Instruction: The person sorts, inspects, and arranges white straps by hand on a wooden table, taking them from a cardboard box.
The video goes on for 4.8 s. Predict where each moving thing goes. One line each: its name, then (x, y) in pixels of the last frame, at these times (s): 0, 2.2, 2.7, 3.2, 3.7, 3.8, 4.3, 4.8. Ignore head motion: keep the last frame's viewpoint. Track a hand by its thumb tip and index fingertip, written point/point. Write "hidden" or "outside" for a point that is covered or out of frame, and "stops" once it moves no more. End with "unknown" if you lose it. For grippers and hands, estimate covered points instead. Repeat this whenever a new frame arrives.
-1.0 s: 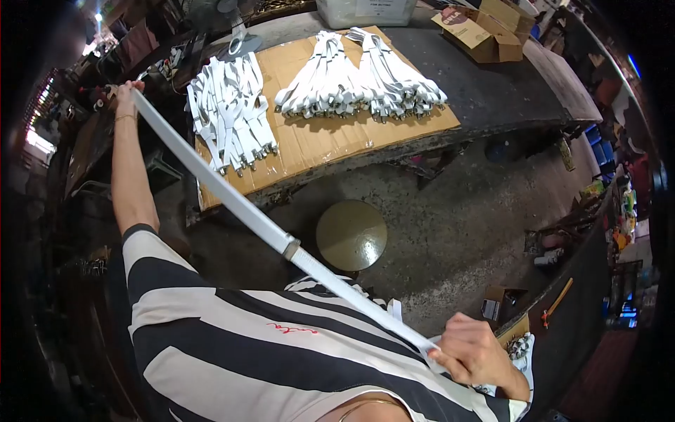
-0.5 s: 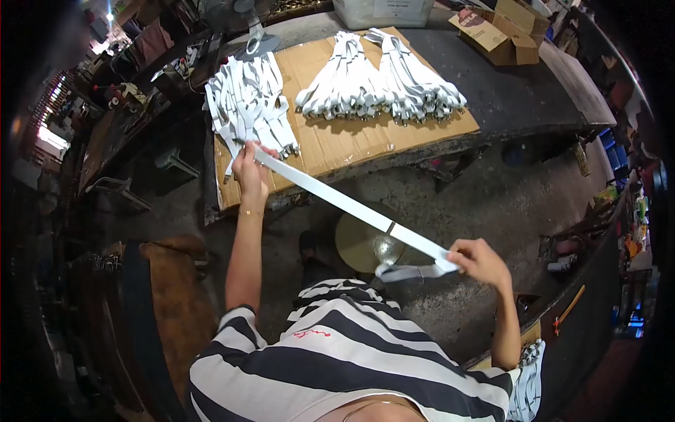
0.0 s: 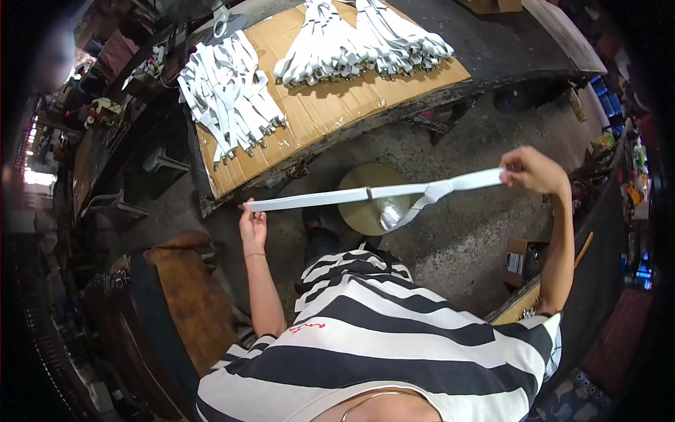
white suspenders with metal clips: (371, 194) hidden (318, 2) (325, 32) (327, 43) (329, 47) (328, 34) (328, 34)

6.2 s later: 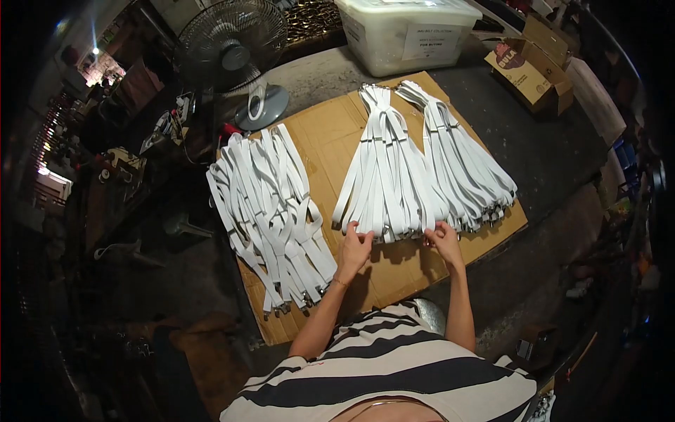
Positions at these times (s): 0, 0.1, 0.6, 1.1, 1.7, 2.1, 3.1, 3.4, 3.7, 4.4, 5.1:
white suspenders with metal clips: hidden hidden hidden hidden hidden (259, 229) (261, 232) (266, 232) (260, 233) (256, 285) (274, 318)
left hand: (371, 231)/(364, 230) (364, 223)/(355, 221) (389, 133)/(366, 122) (384, 129)/(369, 113) (339, 186)/(332, 168) (280, 281)/(276, 282) (285, 276)/(292, 273) (309, 288)/(318, 291) (269, 264)/(278, 266) (243, 265)/(249, 263) (192, 243)/(195, 243)
right hand: (427, 230)/(429, 231) (431, 230)/(435, 227) (405, 129)/(413, 121) (389, 127)/(397, 110) (399, 140)/(400, 126) (315, 281)/(311, 274) (301, 260)/(296, 266) (288, 257)/(285, 261) (276, 262)/(277, 265) (276, 331)/(276, 332) (305, 356)/(305, 359)

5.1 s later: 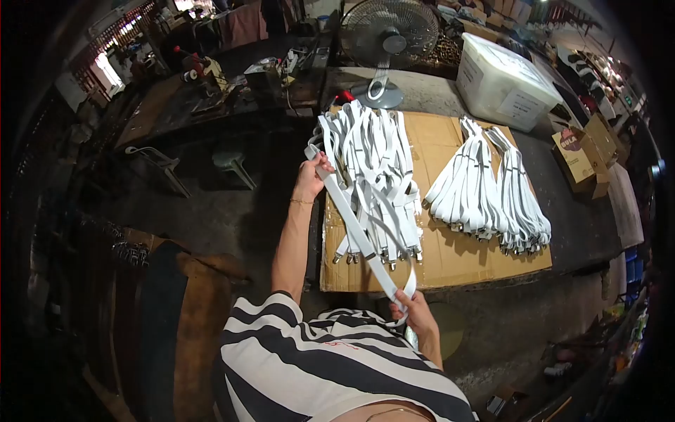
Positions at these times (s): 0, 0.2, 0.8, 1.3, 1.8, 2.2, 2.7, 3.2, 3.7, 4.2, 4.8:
white suspenders with metal clips: (369, 251) (378, 263) (386, 282) (372, 274) (355, 253) (339, 251) (348, 250) (376, 268) (389, 279) (390, 251) (379, 319)
left hand: (318, 152)/(322, 154) (321, 144)/(324, 149) (305, 157)/(310, 157) (311, 144)/(315, 149) (300, 141)/(307, 148) (302, 147)/(307, 152) (302, 139)/(308, 143) (301, 141)/(308, 146) (304, 142)/(316, 147) (289, 100)/(295, 104) (191, 44)/(198, 43)
right hand: (399, 290)/(393, 296) (409, 305)/(404, 308) (422, 320)/(418, 324) (401, 314)/(398, 320) (374, 284)/(371, 293) (355, 280)/(352, 288) (362, 288)/(360, 292) (403, 303)/(401, 309) (419, 313)/(419, 322) (465, 338)/(462, 343) (528, 410)/(527, 410)

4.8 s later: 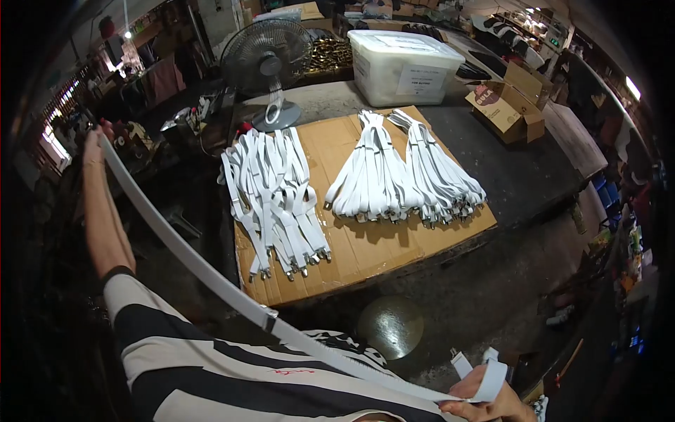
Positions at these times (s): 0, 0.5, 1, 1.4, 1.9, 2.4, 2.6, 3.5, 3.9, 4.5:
white suspenders with metal clips: (270, 321) (293, 235) (308, 332) (339, 323) (384, 362) (397, 407) (396, 411) (478, 359) (467, 353) (444, 370)
left hand: (99, 124)/(104, 122) (194, 127)/(195, 127) (144, 160)/(146, 157) (161, 153)/(163, 153) (313, 240)/(319, 251) (369, 359)/(359, 371) (387, 410)/(379, 410) (478, 374)/(472, 378) (467, 383)/(461, 387) (422, 402)/(419, 409)
right hand: (443, 406)/(448, 404) (361, 319)/(366, 329) (435, 406)/(444, 400) (448, 395)/(455, 394) (414, 397)/(412, 401) (416, 407)/(409, 404) (410, 406)/(406, 405) (480, 348)/(477, 347) (485, 313)/(483, 313) (501, 309)/(496, 309)

